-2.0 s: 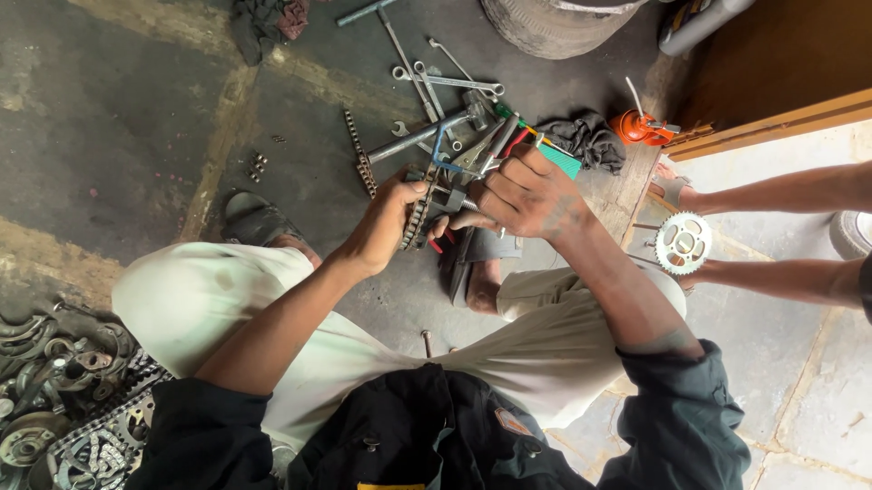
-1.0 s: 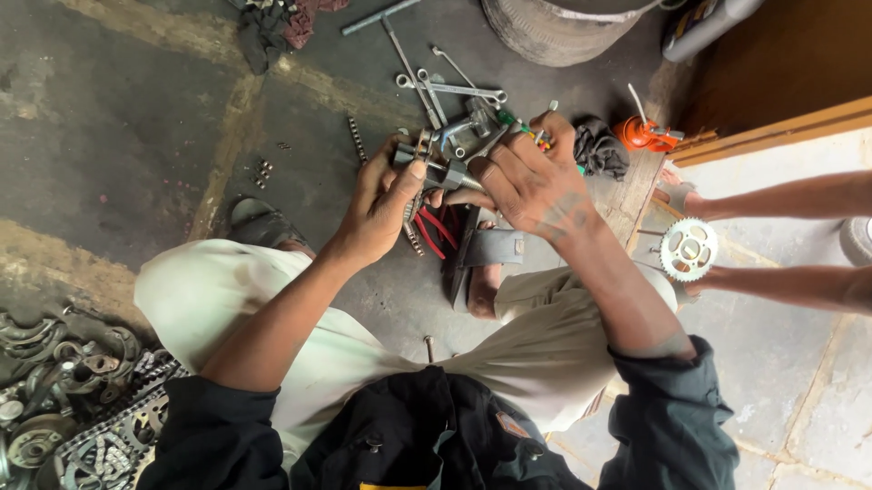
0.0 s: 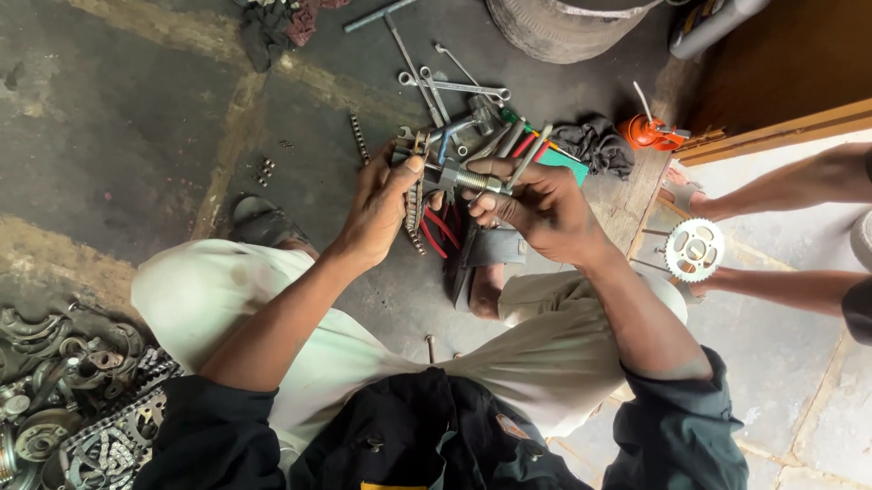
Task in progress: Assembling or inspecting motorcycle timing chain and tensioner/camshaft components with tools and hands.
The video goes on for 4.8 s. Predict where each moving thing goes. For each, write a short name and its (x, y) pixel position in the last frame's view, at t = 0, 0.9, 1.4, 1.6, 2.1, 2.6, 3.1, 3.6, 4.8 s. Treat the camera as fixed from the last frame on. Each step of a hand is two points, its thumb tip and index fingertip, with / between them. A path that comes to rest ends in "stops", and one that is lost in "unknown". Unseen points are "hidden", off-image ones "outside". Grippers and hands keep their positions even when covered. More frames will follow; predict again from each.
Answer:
chain breaker tool with T-handle: (461, 177) (446, 181) (451, 190) (452, 186) (450, 181) (447, 180) (446, 174) (440, 175) (438, 180)
long roller chain: (413, 204) (409, 203) (404, 199) (406, 199) (404, 205) (403, 202) (398, 202) (397, 201) (394, 217)
left hand: (418, 161)/(428, 160) (410, 160)/(420, 170) (410, 168)/(412, 170) (415, 163)/(421, 167) (416, 159)/(416, 163) (411, 159)/(413, 163) (404, 152)/(401, 155) (401, 154)/(401, 157) (404, 156)/(411, 166)
right hand: (484, 206)/(470, 168) (489, 202)/(465, 170) (467, 216)/(462, 182) (472, 210)/(462, 178) (468, 204)/(462, 171) (470, 194)/(462, 152) (469, 206)/(474, 160) (460, 213)/(472, 170) (450, 197)/(530, 113)

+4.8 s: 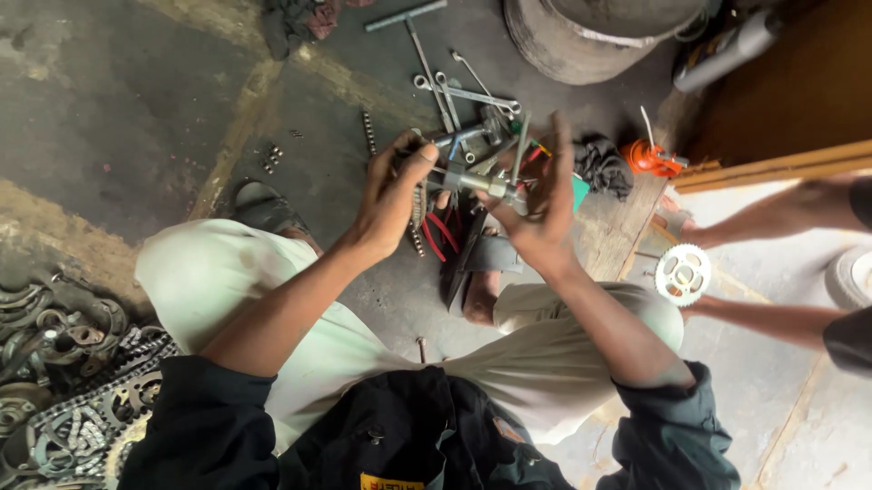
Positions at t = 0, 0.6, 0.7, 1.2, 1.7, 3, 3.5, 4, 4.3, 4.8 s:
chain breaker tool with T-handle: (463, 178) (461, 145) (471, 131) (472, 135) (436, 178) (434, 175) (406, 179) (359, 144) (330, 129) (399, 195)
long roller chain: (414, 211) (423, 181) (437, 170) (456, 180) (393, 216) (423, 209) (419, 205) (419, 228) (426, 219) (464, 187)
left hand: (432, 150)/(436, 161) (409, 145)/(417, 135) (430, 152)/(440, 124) (454, 155)/(461, 128) (391, 165)/(412, 188) (412, 237)/(405, 166) (407, 240)/(398, 152) (356, 194)/(364, 134) (349, 177)/(323, 118) (429, 202)/(422, 174)
right hand: (474, 197)/(561, 122) (424, 168)/(424, 120) (455, 143)/(438, 115) (513, 118)/(447, 108) (466, 165)/(452, 138) (433, 226)/(431, 199) (433, 229)/(419, 210) (419, 238)/(404, 218) (418, 237)/(403, 217) (436, 201)/(442, 193)

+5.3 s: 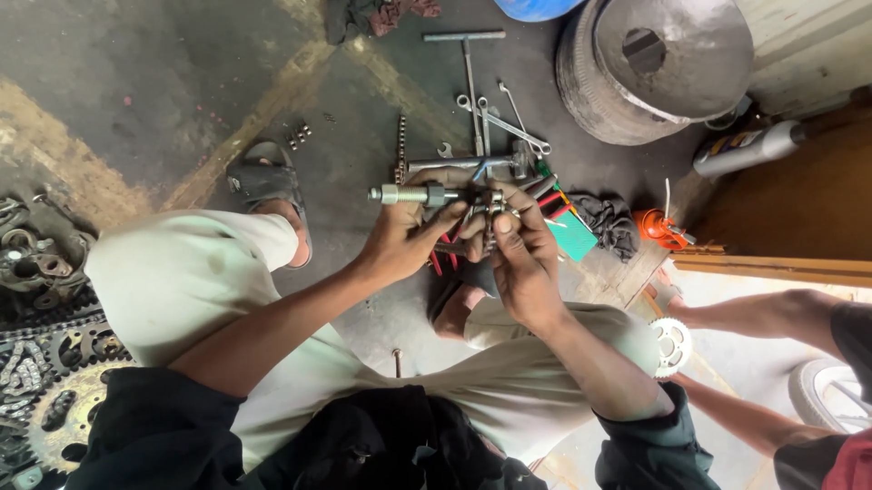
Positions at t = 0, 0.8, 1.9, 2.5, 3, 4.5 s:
chain breaker tool with T-handle: (429, 196) (438, 201) (444, 157) (465, 138) (503, 168) (464, 227)
long roller chain: (493, 211) (481, 216) (578, 258) (678, 334) (662, 319) (460, 278)
left hand: (462, 210)/(465, 182) (463, 216)/(469, 183) (466, 172)/(455, 176) (494, 152)/(471, 153) (499, 191)/(509, 168) (478, 243)/(445, 238)
right hand: (503, 224)/(493, 186) (490, 230)/(485, 214) (662, 238)/(701, 230) (590, 264)/(614, 260) (569, 271)/(589, 275) (460, 288)/(460, 262)

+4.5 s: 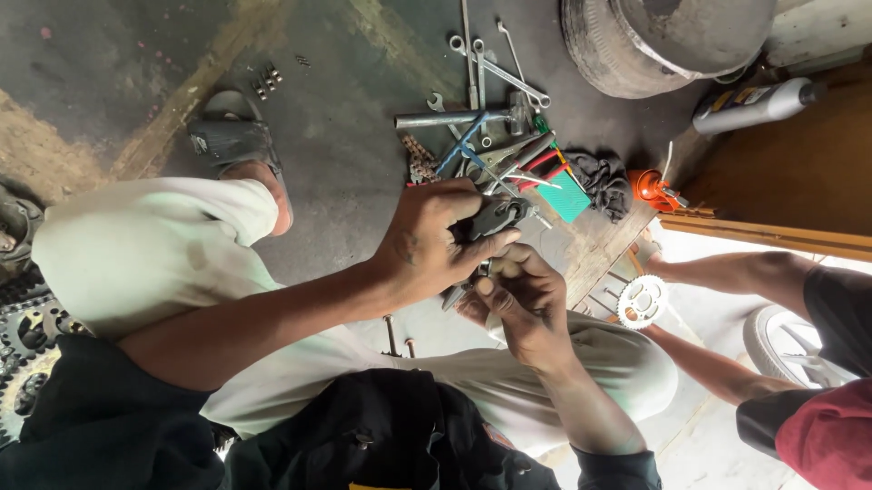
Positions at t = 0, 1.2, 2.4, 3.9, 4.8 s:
chain breaker tool with T-handle: (496, 218) (520, 244) (525, 230) (524, 188) (512, 163)
long roller chain: (481, 269) (412, 193) (412, 193) (412, 193) (417, 166)
left hand: (512, 238)/(473, 229) (502, 252)/(503, 230) (493, 234)/(505, 201) (500, 211)/(498, 187) (504, 199)/(511, 142)
right hand: (484, 284)/(484, 253) (533, 263)/(546, 239) (542, 247)/(559, 225) (389, 264)/(384, 249) (349, 268)/(341, 242)

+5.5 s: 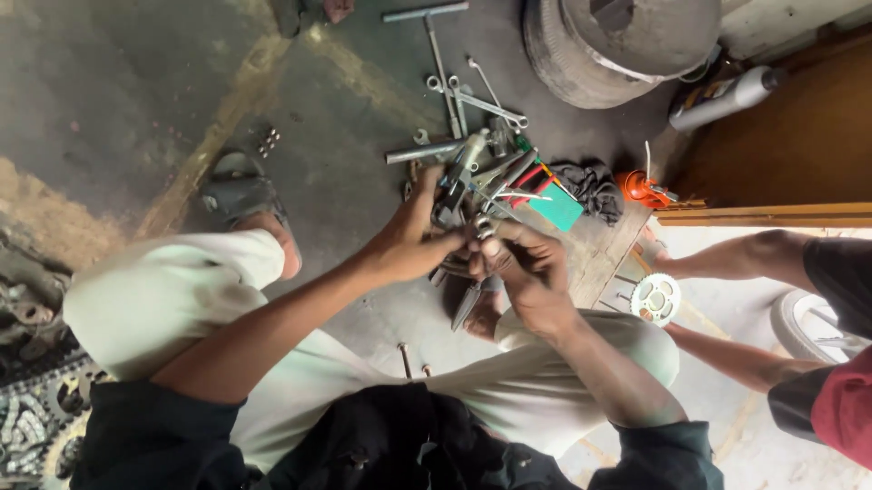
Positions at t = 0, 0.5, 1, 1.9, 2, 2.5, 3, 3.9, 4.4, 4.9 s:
chain breaker tool with T-handle: (461, 170) (503, 202) (507, 220) (499, 223) (503, 223) (499, 243) (498, 241) (501, 212) (507, 227) (517, 231)
long roller chain: (482, 229) (488, 228) (485, 233) (477, 209) (479, 209) (474, 221) (464, 224) (495, 201) (551, 191) (654, 187)
left hand: (473, 230)/(457, 159) (477, 249)/(490, 187) (467, 291)/(490, 206) (465, 226)/(472, 232) (467, 223)/(473, 238) (471, 264)/(469, 254) (472, 271)/(462, 249) (454, 232)/(468, 210) (456, 238)/(464, 218) (469, 238)/(479, 212)
right hand: (487, 248)/(474, 232) (489, 262)/(478, 236) (491, 263)/(502, 254) (475, 249)/(475, 227) (485, 242)/(479, 222) (476, 274)/(473, 248) (478, 274)/(472, 242) (473, 242)/(482, 219) (469, 247)/(492, 212) (479, 248)/(510, 211)

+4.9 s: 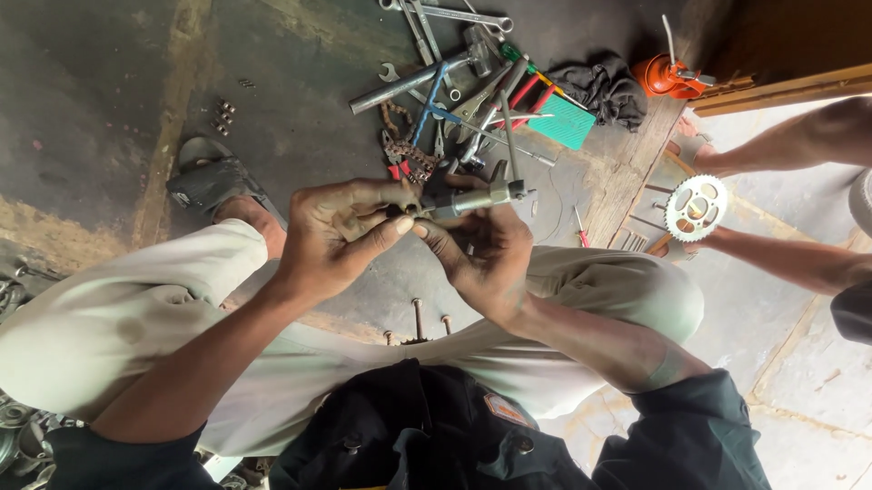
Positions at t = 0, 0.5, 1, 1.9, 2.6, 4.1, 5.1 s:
chain breaker tool with T-handle: (461, 203) (463, 201) (465, 200) (447, 190) (414, 167) (421, 172) (421, 185)
long roller chain: (411, 211) (415, 196) (424, 193) (413, 184) (368, 164) (375, 166) (380, 170)
left hand: (404, 225)/(408, 193) (432, 235)/(424, 168) (423, 227)/(419, 162) (405, 201)/(411, 171) (364, 176)/(379, 146) (375, 183)/(383, 157) (384, 195)/(386, 132)
right hand: (420, 232)/(447, 181) (429, 221)/(456, 178) (425, 221)/(454, 178) (409, 219)/(421, 186) (445, 205)/(481, 219) (494, 163)/(469, 155) (490, 157)/(490, 185)

